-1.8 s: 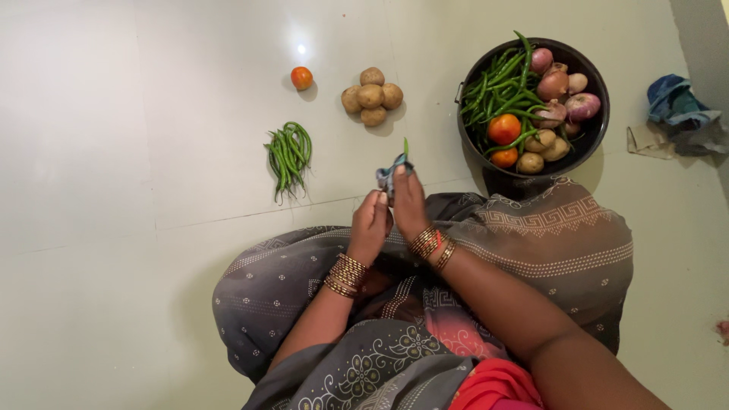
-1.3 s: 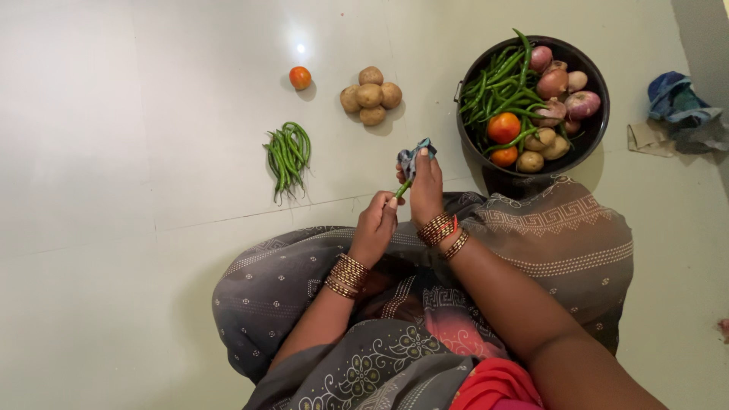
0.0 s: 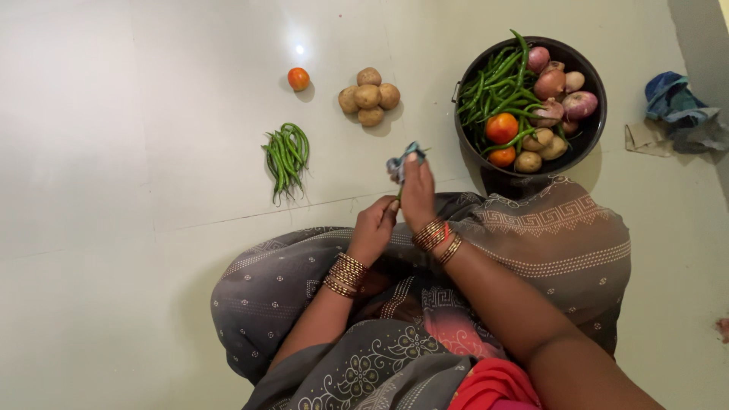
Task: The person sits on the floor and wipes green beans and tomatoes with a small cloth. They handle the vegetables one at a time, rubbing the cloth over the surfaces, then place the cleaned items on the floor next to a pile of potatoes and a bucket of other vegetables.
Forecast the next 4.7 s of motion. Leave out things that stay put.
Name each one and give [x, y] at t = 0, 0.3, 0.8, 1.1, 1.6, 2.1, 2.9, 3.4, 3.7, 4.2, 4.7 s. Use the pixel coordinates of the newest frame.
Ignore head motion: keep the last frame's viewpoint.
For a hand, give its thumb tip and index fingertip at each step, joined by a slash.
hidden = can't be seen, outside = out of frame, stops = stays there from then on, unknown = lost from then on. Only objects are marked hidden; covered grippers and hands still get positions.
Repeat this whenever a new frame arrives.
long green bean: [406, 177] [399, 169] [407, 182] [397, 170] [408, 179] [403, 163] [402, 172] [390, 171] [406, 184] [392, 172] [405, 180]
small blue cloth: [404, 162] [396, 169] [410, 156] [390, 176] [415, 154] [395, 170] [400, 165] [381, 180] [407, 160] [386, 180] [409, 160]
left hand: [397, 204]/[401, 202] [391, 200]/[393, 199] [403, 207]/[405, 206] [387, 198]/[387, 202] [396, 204]/[401, 203] [389, 200]/[396, 199] [389, 200]/[391, 210] [376, 198]/[384, 203] [394, 202]/[392, 220] [384, 201]/[389, 208] [396, 200]/[398, 211]
right hand: [413, 153]/[398, 164] [402, 163]/[391, 175] [420, 150]/[404, 162] [398, 169]/[386, 181] [425, 149]/[409, 158] [401, 164]/[393, 176] [407, 158]/[396, 170] [387, 176]/[381, 187] [417, 153]/[400, 164] [392, 175]/[386, 188] [418, 155]/[402, 167]

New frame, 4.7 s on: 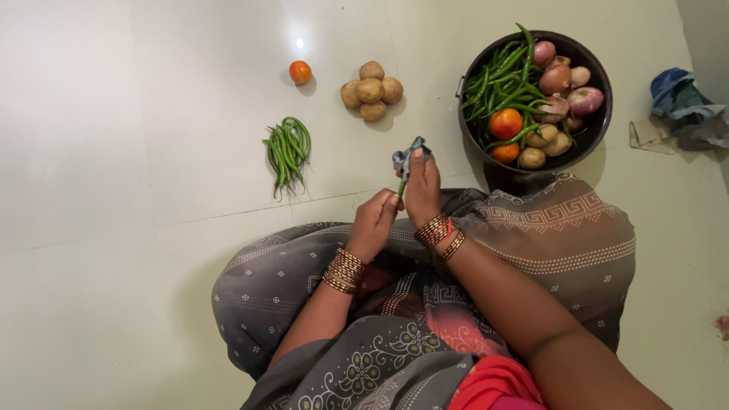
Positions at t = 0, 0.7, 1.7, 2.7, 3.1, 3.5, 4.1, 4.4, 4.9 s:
long green bean: [406, 177] [410, 177] [404, 165] [397, 164] [406, 175] [393, 168] [395, 165] [400, 164] [389, 167]
small blue cloth: [410, 156] [418, 150] [398, 166] [386, 175] [408, 158] [385, 177] [388, 175] [396, 165] [384, 177]
left hand: [396, 196]/[399, 208] [398, 200]/[401, 206] [388, 192]/[394, 206] [381, 193]/[391, 201] [395, 198]/[399, 203] [380, 194]/[386, 197] [384, 197]/[389, 198] [393, 200]/[397, 205] [382, 199]/[386, 195]
right hand: [419, 151]/[403, 163] [428, 144]/[411, 154] [405, 160]/[394, 176] [392, 170]/[386, 182] [415, 154]/[402, 166] [391, 173]/[386, 180] [394, 170]/[385, 181] [402, 159]/[393, 172] [389, 173]/[384, 180]

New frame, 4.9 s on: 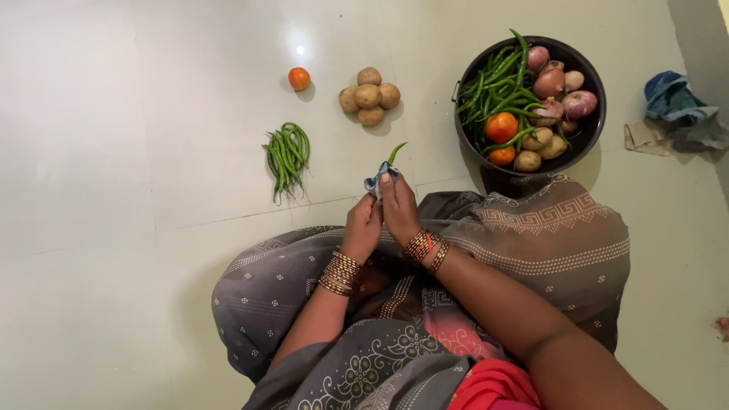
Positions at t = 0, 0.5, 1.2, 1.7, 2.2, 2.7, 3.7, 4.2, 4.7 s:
long green bean: [385, 170] [405, 184] [408, 183] [396, 168] [403, 172] [405, 183] [397, 180] [401, 180] [386, 174]
small blue cloth: [380, 180] [408, 156] [412, 156] [389, 175] [398, 169] [413, 154] [399, 163] [403, 161] [381, 182]
left hand: [379, 202]/[383, 197] [401, 209]/[402, 204] [400, 209]/[403, 208] [386, 200]/[387, 201] [392, 202]/[391, 201] [393, 202]/[398, 209] [383, 197]/[384, 200] [390, 199]/[391, 204] [377, 198]/[389, 203]
right hand: [385, 176]/[381, 183] [418, 154]/[404, 163] [419, 152]/[411, 167] [396, 169]/[390, 181] [405, 162]/[395, 175] [420, 148]/[406, 159] [407, 154]/[394, 168] [411, 152]/[397, 167] [387, 175]/[379, 186]

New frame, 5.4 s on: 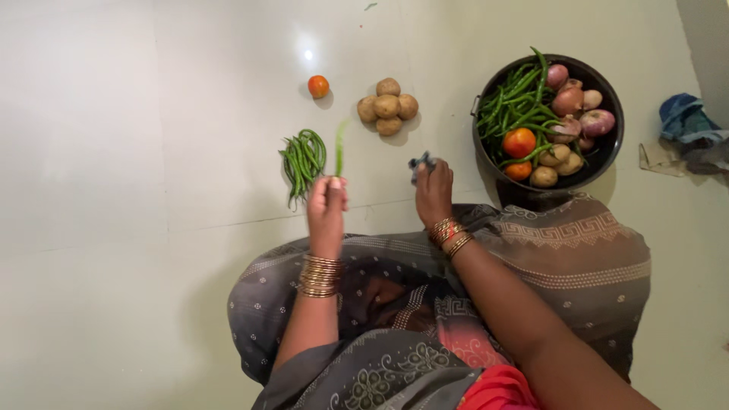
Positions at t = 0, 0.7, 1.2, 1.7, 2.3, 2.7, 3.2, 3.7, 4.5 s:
long green bean: [339, 154] [236, 145] [225, 159] [271, 180] [307, 195] stops
small blue cloth: [421, 167] [401, 179] [396, 181] [400, 181] [532, 85] [622, 95] [573, 111] [527, 125] [407, 185]
large red-orange tomato: [519, 142] [519, 142] [519, 142] [519, 142] [519, 142] [519, 142] [505, 142] [517, 137] [383, 214]
left hand: [337, 180]/[347, 185] [290, 178]/[285, 180] [296, 181]/[283, 182] [301, 176]/[272, 168] [336, 186]/[323, 180] [358, 188]/[346, 179] [356, 190]/[344, 180] [378, 212]/[370, 201] [363, 201]/[390, 211]
right hand: [420, 164]/[426, 166] [405, 191]/[404, 174] [400, 192]/[400, 175] [404, 190]/[404, 174] [537, 93]/[545, 84] [622, 90]/[619, 104] [499, 149]/[524, 121] [502, 148]/[531, 116] [409, 193]/[404, 178]

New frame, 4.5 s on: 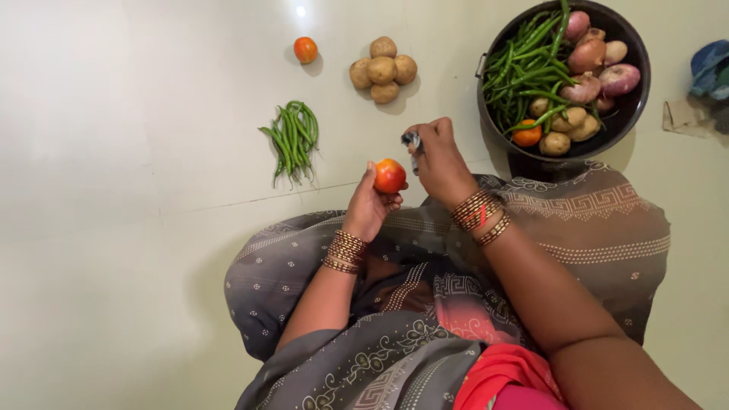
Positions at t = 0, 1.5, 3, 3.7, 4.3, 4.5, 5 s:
small blue cloth: [412, 145] [378, 166] [381, 155] [384, 153] [382, 156] [381, 156] [374, 168]
large red-orange tomato: [388, 177] [380, 176] [375, 168] [379, 168] [380, 170] [370, 164] [372, 170]
left hand: [368, 164]/[396, 175] [359, 162]/[382, 164] [355, 163]/[379, 155] [364, 164]/[378, 156] [371, 168]/[381, 157] [356, 163]/[367, 157] [371, 167]/[375, 150]
right hand: [415, 153]/[409, 138] [396, 172]/[385, 167] [394, 159]/[381, 145] [393, 154]/[384, 142] [391, 154]/[383, 146] [388, 157]/[381, 145] [380, 167]/[375, 155]

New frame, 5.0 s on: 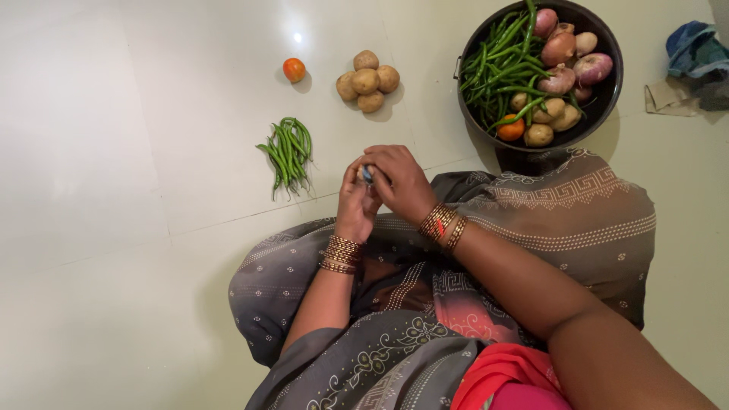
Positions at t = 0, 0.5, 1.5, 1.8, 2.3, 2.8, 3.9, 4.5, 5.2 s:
small blue cloth: [367, 173] [358, 172] [355, 172] [369, 154] [358, 164] [359, 158] [351, 164] [364, 161] [388, 143]
large red-orange tomato: [367, 175] [354, 170] [366, 173] [370, 174] [352, 173] [355, 172] hidden [373, 178] [366, 174]
left hand: [364, 172]/[368, 156] [337, 171]/[355, 161] [354, 177]/[358, 158] [354, 173]/[367, 161] [332, 173]/[352, 160] [337, 169]/[355, 154] [336, 167]/[354, 155] [360, 173]/[371, 159] [345, 168]/[364, 160]
right hand: [373, 172]/[367, 160] [366, 186]/[356, 156] [366, 187]/[354, 162] [377, 161]/[371, 150] [371, 187]/[349, 149] [372, 179]/[355, 147] [365, 191]/[349, 174] [376, 162]/[366, 155] [397, 147]/[385, 134]

